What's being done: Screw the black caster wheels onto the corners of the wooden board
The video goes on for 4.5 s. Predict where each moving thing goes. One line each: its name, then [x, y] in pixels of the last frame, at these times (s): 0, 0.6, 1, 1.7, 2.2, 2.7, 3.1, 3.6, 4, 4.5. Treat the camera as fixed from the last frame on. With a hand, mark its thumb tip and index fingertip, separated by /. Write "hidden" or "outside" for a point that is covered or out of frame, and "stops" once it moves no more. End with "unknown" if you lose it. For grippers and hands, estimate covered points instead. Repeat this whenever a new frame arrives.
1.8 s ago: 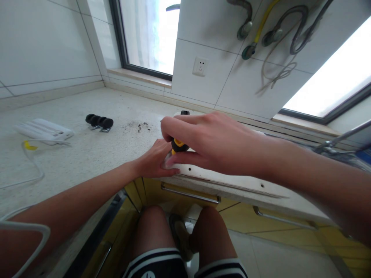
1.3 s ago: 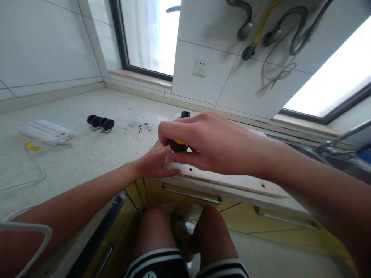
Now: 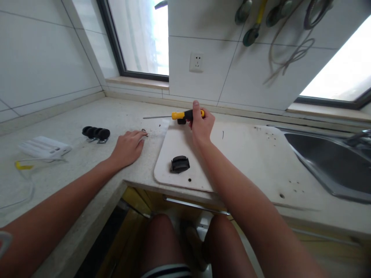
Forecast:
yellow and black screwdriver: [181, 115] [183, 117] [183, 119] [183, 118] [180, 117] [204, 107] [175, 106] [149, 121] [162, 122] [146, 132]
black caster wheel: [180, 164] [180, 164] [180, 164] [180, 164] [180, 164] [176, 170] [181, 164] stops
small dark screw: hidden hidden [146, 128] [148, 127] [144, 123] [160, 103] [152, 149] [142, 153] [155, 157] [140, 156]
left hand: [144, 138]/[148, 134] [150, 138]/[146, 135] [147, 130]/[141, 123] [150, 129]/[145, 125] [147, 126]/[139, 121] [187, 180]/[191, 166] [195, 191]/[206, 181] [197, 192]/[204, 182] stops
right hand: [195, 97]/[192, 115] [199, 95]/[196, 116] [197, 97]/[196, 116] [197, 96]/[196, 115] [190, 95]/[189, 113] [222, 92]/[216, 108] [173, 34]/[184, 82] [117, 75]/[159, 99] [135, 86]/[159, 99] [122, 108]/[147, 117]

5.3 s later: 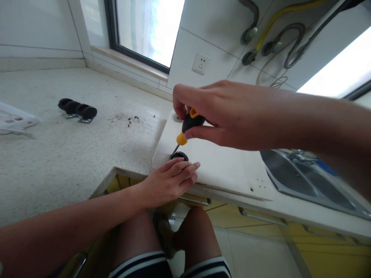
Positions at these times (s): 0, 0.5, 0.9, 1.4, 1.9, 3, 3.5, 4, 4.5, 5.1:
yellow and black screwdriver: [186, 130] [188, 130] [184, 126] [192, 124] [188, 128] [185, 126] [189, 127] [187, 127] [184, 125] [188, 128]
right hand: [178, 137]/[180, 120] [179, 140]/[186, 123] [177, 132]/[183, 115] [179, 130]/[184, 115] [179, 139]/[176, 118] [171, 137]/[182, 118] [172, 137]/[184, 115] [170, 127]/[194, 113] [172, 133]/[182, 112] [177, 133]/[196, 118]

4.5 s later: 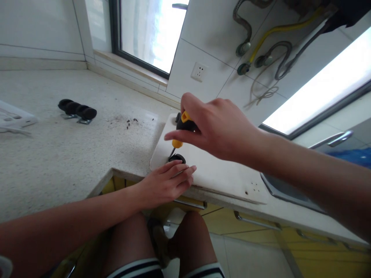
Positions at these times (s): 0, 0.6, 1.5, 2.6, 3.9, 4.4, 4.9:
yellow and black screwdriver: [182, 128] [186, 131] [187, 130] [184, 138] [273, 231] [290, 237] [267, 165]
black caster wheel: [177, 159] [177, 160] [177, 160] [178, 160] [175, 164] [177, 166] [176, 160]
left hand: [183, 183]/[190, 179] [185, 182]/[189, 179] [185, 182]/[189, 179] [185, 182]/[188, 180] [178, 169]/[185, 155] [180, 170]/[186, 156] [178, 172]/[188, 161]
right hand: [171, 135]/[181, 116] [176, 135]/[194, 122] [172, 133]/[189, 125] [173, 128]/[199, 127] [271, 241]/[269, 230] [293, 250]/[298, 242] [271, 174]/[283, 166]

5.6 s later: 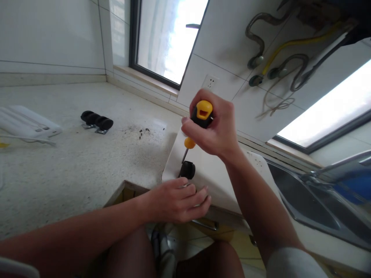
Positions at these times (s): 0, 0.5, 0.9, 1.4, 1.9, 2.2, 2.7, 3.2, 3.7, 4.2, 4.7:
black caster wheel: [187, 170] [191, 176] stops
right hand: [185, 120]/[196, 120] [179, 126]/[189, 125] [183, 125]/[194, 125] [179, 127]/[189, 127] [184, 127]/[194, 127] [182, 125]/[194, 126] [184, 125]/[194, 127] [187, 124]/[199, 126] [182, 122]/[196, 125] [188, 130]/[181, 122] [186, 128]/[181, 122]

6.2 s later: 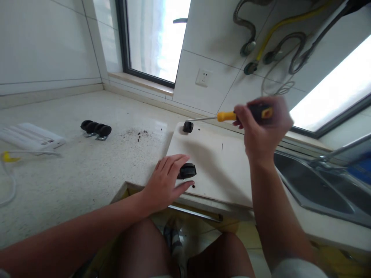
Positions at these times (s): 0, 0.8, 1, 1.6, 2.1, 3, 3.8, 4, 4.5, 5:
yellow and black screwdriver: hidden [218, 162] [208, 164] [261, 144] [252, 146] [260, 146] [283, 149] [287, 151] [291, 155] [290, 155]
black caster wheel: [187, 171] [177, 159] [164, 157] [161, 162] stops
black caster wheel: [103, 130] [103, 130] [103, 130] [105, 131] [158, 135] [237, 140] [241, 143] stops
left hand: [191, 179]/[190, 162] [173, 162]/[168, 151] [161, 160]/[157, 148] [121, 135]/[109, 131] unknown

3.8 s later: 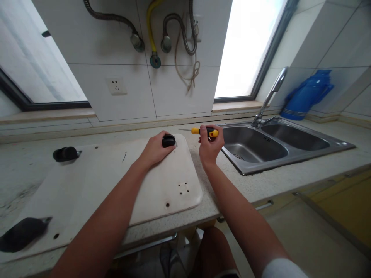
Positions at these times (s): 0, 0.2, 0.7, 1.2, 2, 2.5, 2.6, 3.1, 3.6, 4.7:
yellow and black screwdriver: [197, 131] [196, 134] [195, 137] [194, 138] [197, 128] [205, 129] [204, 129] [202, 131] [195, 130] [197, 132]
left hand: [174, 146]/[171, 139] [172, 147]/[170, 139] [173, 145]/[171, 137] [174, 146]/[170, 135] [173, 145]/[170, 136] [173, 146]/[170, 135] [174, 146]/[171, 134] [178, 149]/[172, 132] [99, 146]/[98, 146] [48, 184]/[36, 189]
right hand: [203, 124]/[206, 127] [204, 125]/[207, 130] [203, 129]/[206, 132] [201, 129]/[204, 133] [205, 117]/[208, 123] [217, 120]/[217, 127] [216, 121]/[216, 127] [212, 122]/[214, 128] [195, 128]/[202, 126] [200, 129]/[203, 130]

